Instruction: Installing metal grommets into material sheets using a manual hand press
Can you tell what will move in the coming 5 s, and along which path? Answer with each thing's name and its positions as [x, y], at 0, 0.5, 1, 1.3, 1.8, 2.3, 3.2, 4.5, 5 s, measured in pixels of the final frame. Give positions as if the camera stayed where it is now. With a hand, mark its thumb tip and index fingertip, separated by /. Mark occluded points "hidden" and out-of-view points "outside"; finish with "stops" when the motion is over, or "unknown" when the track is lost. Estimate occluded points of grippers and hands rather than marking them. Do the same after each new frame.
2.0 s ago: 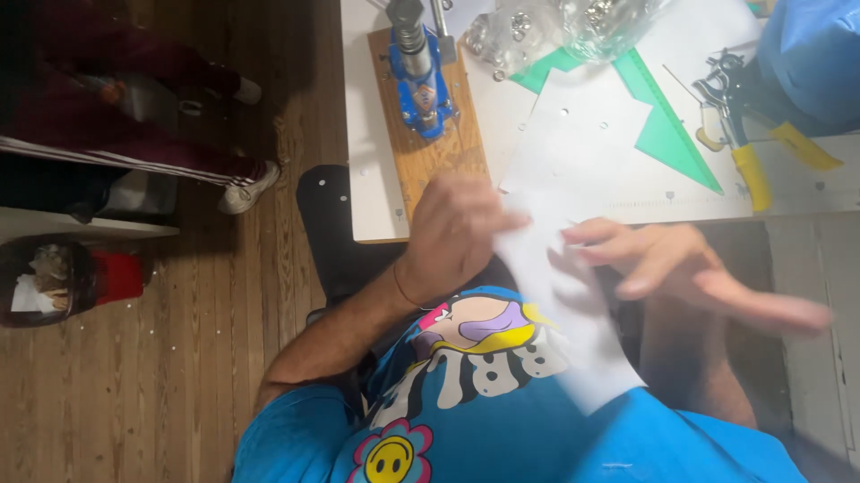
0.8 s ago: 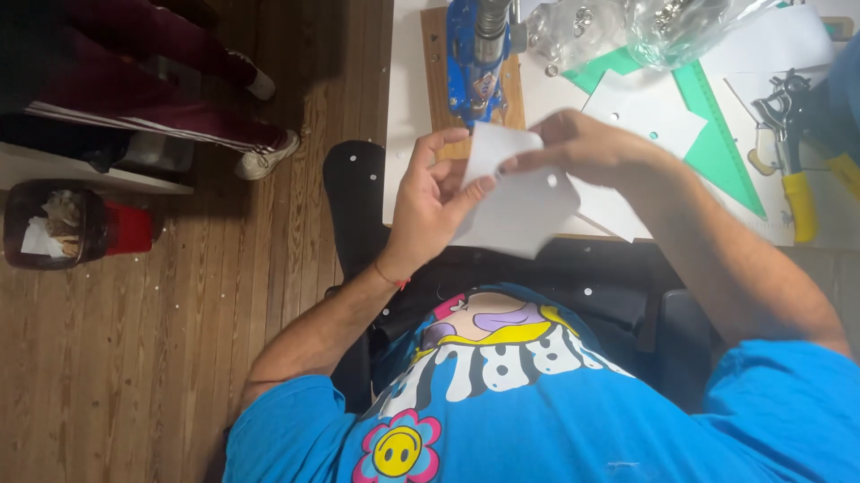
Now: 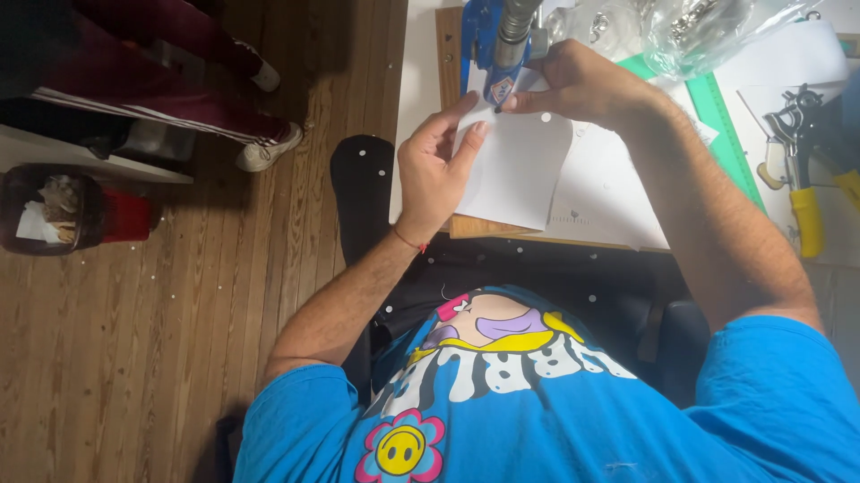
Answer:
white sheet with two holes: [517, 161] [518, 159] [525, 147] [521, 141] [519, 131] [515, 134] [500, 154] [496, 164] [502, 145]
left hand: [483, 127]/[475, 97] [480, 119]/[483, 93] [508, 119]/[493, 98] [502, 116]/[486, 102] [498, 117]/[482, 104] [497, 117]/[483, 101] stops
right hand: [502, 106]/[500, 94] [497, 96]/[509, 92] [543, 71]/[559, 52] [703, 26]/[709, 32] [600, 45]/[601, 48] [619, 24]/[613, 35] [512, 108]/[518, 115] [489, 118]/[511, 115] unknown

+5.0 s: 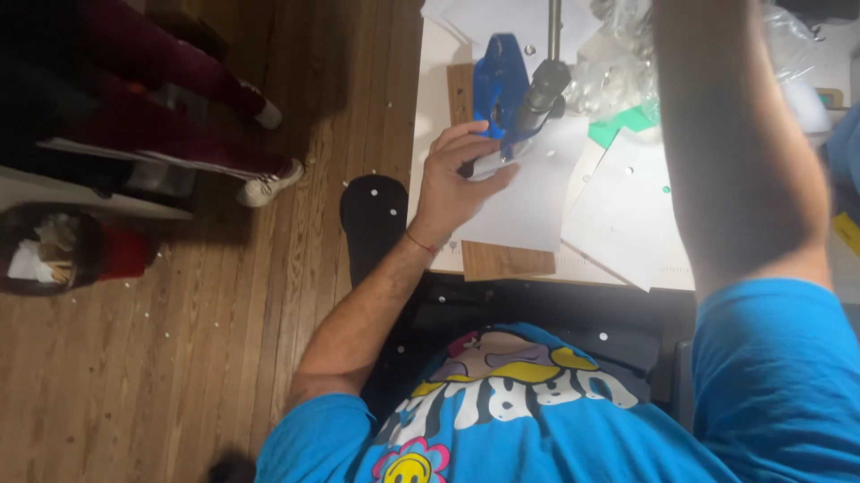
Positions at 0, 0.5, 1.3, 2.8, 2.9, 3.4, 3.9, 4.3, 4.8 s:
white sheet with two holes: [521, 190] [525, 189] [529, 202] [480, 230] [480, 231] [520, 250] [512, 235] [512, 229] [498, 195]
metal lever of the blue hand press: [574, 47] [615, 63] [610, 104] [544, 40] stops
small metal grommet: hidden hidden hidden [454, 193] [454, 194] [493, 209] [486, 206] [489, 206] [466, 173]
left hand: [517, 170]/[504, 145] [515, 170]/[506, 146] [513, 185]/[480, 133] [440, 198]/[435, 192] [439, 197]/[437, 188] [477, 208]/[473, 197] [475, 206]/[477, 189] [477, 206]/[472, 194] [450, 181]/[431, 151]

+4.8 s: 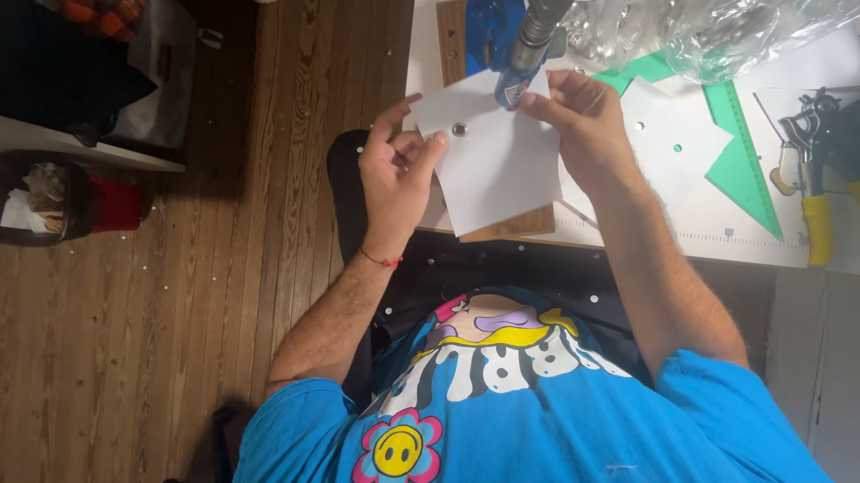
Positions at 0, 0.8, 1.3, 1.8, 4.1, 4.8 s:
white sheet with two holes: [492, 154] [513, 161] [505, 157] [502, 161] stops
metal lever of the blue hand press: outside outside outside outside [606, 34] outside
left hand: [440, 137]/[421, 103] [524, 120]/[502, 80] [515, 118]/[494, 99] [514, 119]/[494, 101] [510, 123]/[496, 99] [471, 130]/[468, 83]
right hand: [521, 99]/[530, 87] [518, 98]/[541, 71] [628, 24]/[622, 20] [643, 32]/[641, 45] [799, 86]/[768, 76] outside

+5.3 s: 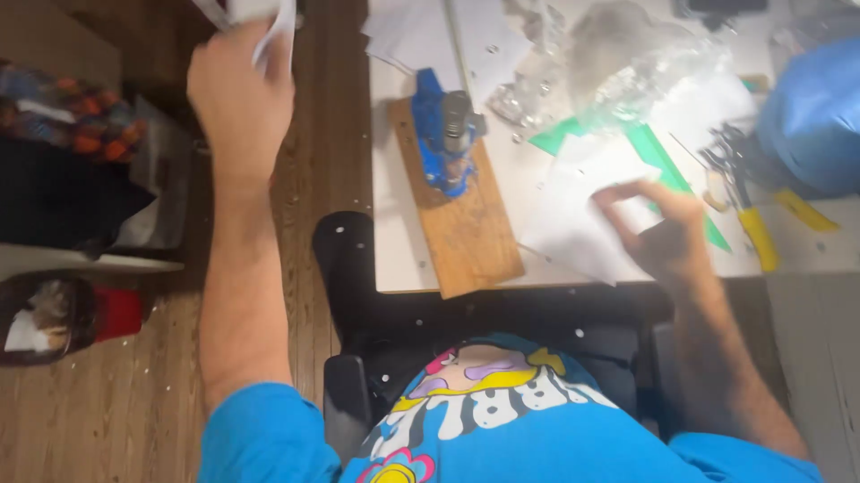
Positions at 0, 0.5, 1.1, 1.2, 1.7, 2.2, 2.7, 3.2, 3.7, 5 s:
white sheet with two holes: [585, 208] [612, 212] [640, 219] [638, 220] [645, 223] [636, 226] [634, 229] [637, 236] [638, 237] [655, 325]
left hand: [290, 46]/[288, 51] [372, 22]/[382, 18] [612, 91]/[627, 100] [602, 72]/[611, 86] [592, 64]/[610, 71] [580, 207]/[590, 205] [594, 207]/[611, 201] [595, 212]/[617, 196] [604, 219]/[632, 181] [605, 294]/[607, 295]
right hand: [601, 202]/[599, 198] [635, 273]/[629, 256] [709, 240]/[710, 227] [705, 242]/[709, 229] [697, 237]/[721, 215] [685, 237]/[698, 224] [675, 236]/[682, 215] [671, 241]/[673, 221] [677, 240]/[674, 215] [786, 460]/[739, 384]

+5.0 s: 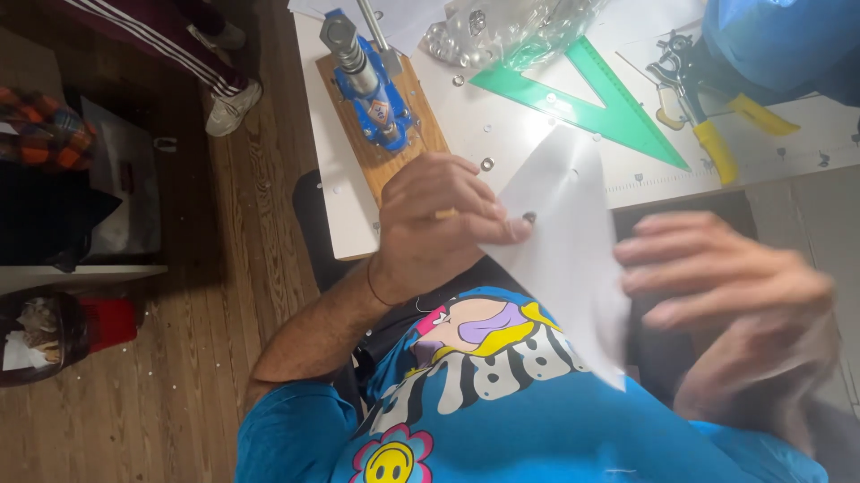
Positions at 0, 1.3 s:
white sheet with two holes: [567, 248] [546, 164]
small metal grommet: [529, 217] [536, 133]
left hand: [522, 225]/[520, 225] [497, 134]/[530, 137]
right hand: [714, 367]/[668, 300] [561, 127]/[543, 113]

